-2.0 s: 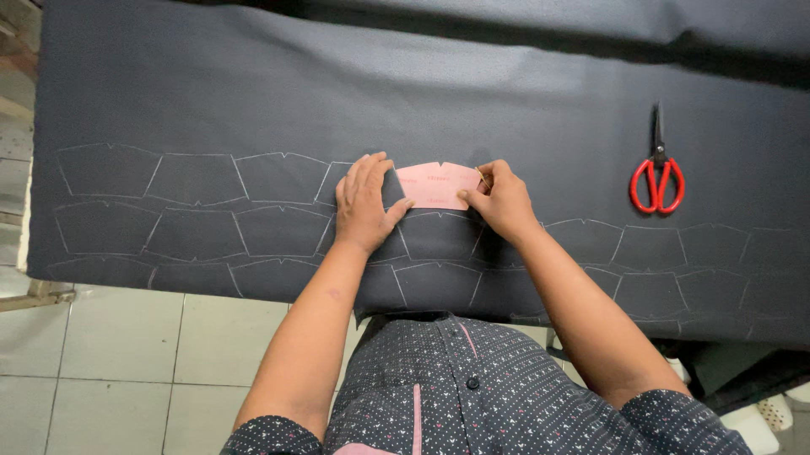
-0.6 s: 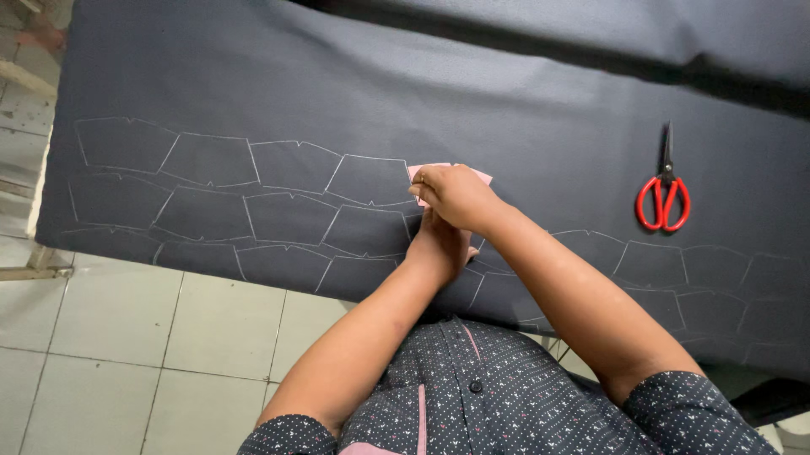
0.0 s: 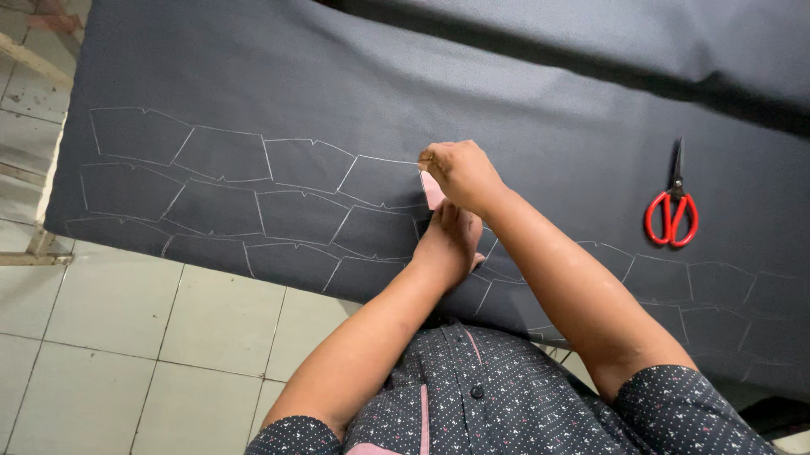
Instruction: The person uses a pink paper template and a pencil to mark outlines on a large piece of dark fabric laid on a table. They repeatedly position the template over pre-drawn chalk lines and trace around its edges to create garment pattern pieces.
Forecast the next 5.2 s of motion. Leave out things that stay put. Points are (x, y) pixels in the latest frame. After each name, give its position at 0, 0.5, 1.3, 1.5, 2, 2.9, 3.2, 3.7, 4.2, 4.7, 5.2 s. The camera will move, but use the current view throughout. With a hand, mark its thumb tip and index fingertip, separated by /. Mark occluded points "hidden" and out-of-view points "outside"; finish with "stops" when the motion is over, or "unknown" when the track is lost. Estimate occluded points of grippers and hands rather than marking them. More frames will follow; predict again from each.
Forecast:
pink paper template: (453, 191) (455, 192) (453, 194) (453, 194) (454, 193) (453, 196) (456, 196) (458, 197) (452, 196) (498, 206) (492, 205)
thin marking pencil: (425, 162) (459, 164) (471, 175) (473, 170) (494, 179) (489, 223) (489, 226) (448, 222) (512, 220) (555, 214) (543, 221)
left hand: (483, 259)/(472, 205) (480, 259)/(475, 207) (472, 263)/(469, 211) (472, 263)/(470, 211) (475, 249)/(472, 213) (471, 184)/(463, 203) (471, 173)/(461, 202) (468, 170)/(463, 197) (439, 209)/(439, 169) (472, 233)/(473, 210) (452, 215)/(452, 207)
right hand: (420, 163)/(421, 160) (457, 165)/(458, 161) (470, 175)/(471, 170) (472, 172)/(472, 167) (492, 180)/(494, 178) (487, 224)/(491, 219) (487, 228)/(490, 223) (445, 225)/(446, 217) (518, 221)/(507, 219) (535, 223)/(538, 209) (529, 226)/(529, 213)

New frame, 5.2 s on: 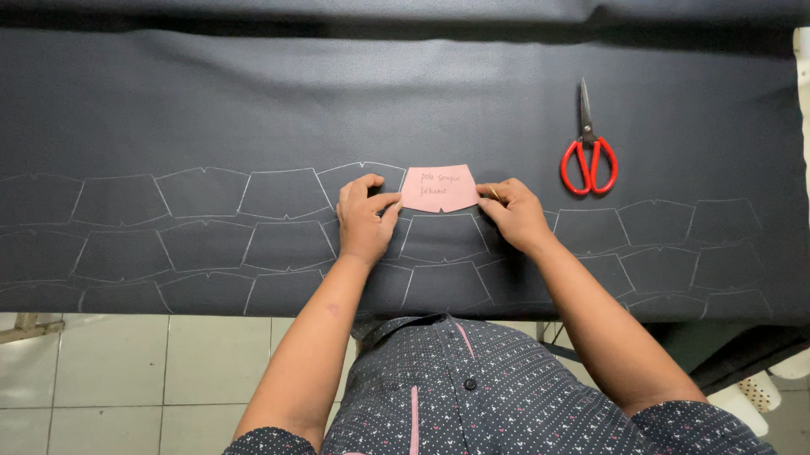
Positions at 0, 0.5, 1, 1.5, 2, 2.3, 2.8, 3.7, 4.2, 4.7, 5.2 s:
thin marking pencil: (495, 193) (492, 197) (492, 197) (491, 198) (490, 197) (489, 197) (487, 195) (418, 162) (438, 159) (480, 158) (500, 196)
left hand: (400, 208)/(398, 199) (399, 206)/(398, 198) (400, 204)/(399, 197) (396, 205)/(394, 198) (397, 207)/(397, 200) (398, 204)/(398, 199) (436, 213)/(436, 204) (468, 246)/(456, 209) (467, 242)/(459, 200) (463, 213)/(464, 195) (463, 189)/(454, 200)
right hand: (482, 201)/(480, 188) (481, 202)/(478, 186) (480, 204)/(478, 186) (480, 204)/(479, 186) (481, 205)/(478, 186) (482, 204)/(478, 186) (478, 202)/(479, 187) (412, 162)/(417, 160) (436, 156)/(440, 153) (480, 156)/(483, 153) (501, 195)/(502, 194)

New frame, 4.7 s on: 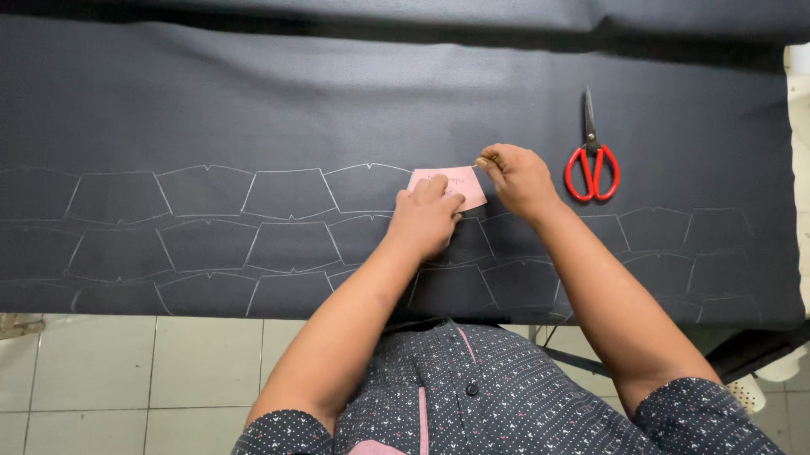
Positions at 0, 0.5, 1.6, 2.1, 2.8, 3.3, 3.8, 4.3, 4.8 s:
pink paper template: (445, 190) (449, 191) (447, 192) (448, 192) (446, 192) (489, 196) (471, 191) stops
thin marking pencil: (480, 163) (498, 201) (455, 213) (446, 215) (522, 180) (525, 177) (514, 178) stops
red-handled scissors: (591, 149) (591, 149) (591, 149) (591, 149) (594, 150) (618, 144) (625, 142) stops
left hand: (461, 217)/(462, 199) (462, 193)/(452, 204) (458, 172)/(440, 183) (452, 165)/(445, 192) (436, 221)/(435, 169) (480, 211)/(478, 207) (426, 202)/(427, 180) stops
right hand: (480, 161)/(483, 158) (500, 200)/(500, 198) (456, 213)/(457, 205) (446, 217)/(448, 211) (521, 193)/(521, 178) (529, 182)/(524, 186) (494, 187)/(508, 174) stops

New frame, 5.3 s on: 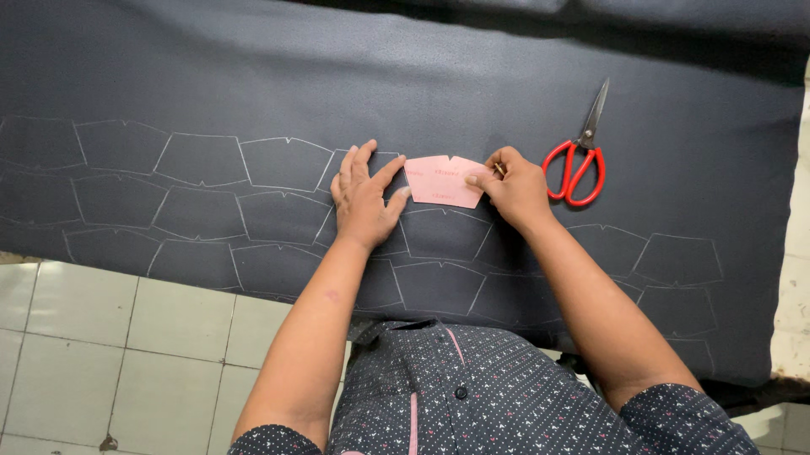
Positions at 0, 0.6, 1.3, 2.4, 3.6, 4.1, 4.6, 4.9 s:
pink paper template: (447, 181) (456, 185) (477, 183) stops
thin marking pencil: (499, 169) (504, 173) (527, 186) (440, 179) (487, 158) (491, 156) (525, 172) (517, 191)
left hand: (405, 192)/(403, 162) (420, 200)/(413, 166) (480, 237)/(482, 197) (493, 236)/(493, 216) (486, 232)/(487, 200) (480, 240)/(488, 199) (486, 198)/(488, 199) (488, 182)/(482, 188)
right hand: (469, 179)/(490, 171) (479, 182)/(501, 172) (503, 212)/(522, 172) (433, 180)/(442, 180) (484, 159)/(490, 156) (490, 158)/(494, 155) (524, 171)/(528, 170) (516, 193)/(521, 192)

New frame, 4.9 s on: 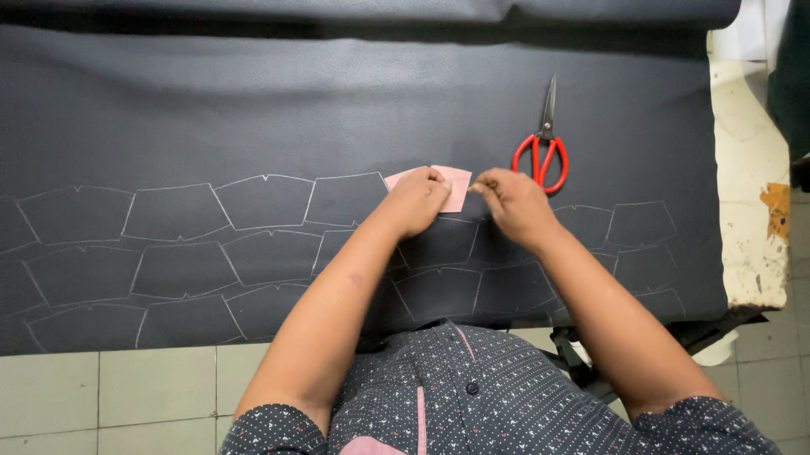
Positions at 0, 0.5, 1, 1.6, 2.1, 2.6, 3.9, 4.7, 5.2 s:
pink paper template: (432, 188) (434, 189) (434, 186) (414, 191) (475, 186) (469, 185) stops
thin marking pencil: (476, 187) (474, 210) (430, 218) (488, 202) (533, 191) (524, 202) (524, 206) (523, 203) (473, 171)
red-handled scissors: (544, 139) (544, 139) (544, 139) (565, 140) (615, 150) stops
left hand: (447, 183)/(442, 189) (439, 168)/(443, 184) (440, 167)/(446, 183) (406, 202)/(390, 172) (458, 219)/(452, 191) (428, 210)/(427, 203) (429, 210)/(428, 203) (442, 208)/(451, 201) (478, 229)/(480, 203)
right hand: (476, 190)/(480, 187) (473, 212)/(476, 208) (431, 222)/(427, 215) (546, 196)/(553, 179) (520, 206)/(528, 185) (507, 201)/(508, 185) (510, 208)/(506, 188) (512, 209)/(507, 188) (477, 167)/(474, 164)

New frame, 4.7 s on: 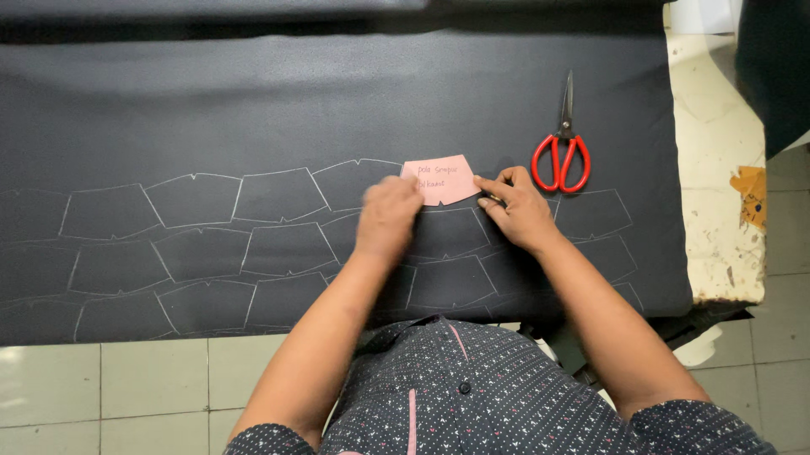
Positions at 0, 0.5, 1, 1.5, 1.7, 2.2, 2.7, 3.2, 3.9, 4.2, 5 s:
thin marking pencil: (495, 197) (433, 166) (407, 170) (420, 152) (457, 147) (478, 155) (495, 190) (462, 203) (458, 207) (451, 207) (523, 188)
left hand: (410, 204)/(419, 197) (449, 225)/(451, 198) (451, 227)/(453, 201) (453, 223)/(453, 195) (452, 222)/(456, 193) (452, 206)/(456, 193) (458, 177)/(451, 195) (457, 170)/(453, 193) (454, 162)/(453, 180) (453, 157)/(457, 178) (427, 201)/(422, 155)
right hand: (484, 204)/(479, 182) (436, 162)/(436, 159) (401, 170)/(407, 168) (414, 153)/(420, 149) (451, 147)/(456, 144) (476, 154)/(481, 153) (496, 191)/(499, 187) (462, 205)/(465, 201) (458, 208)/(461, 203) (450, 210)/(455, 206) (537, 192)/(539, 165)

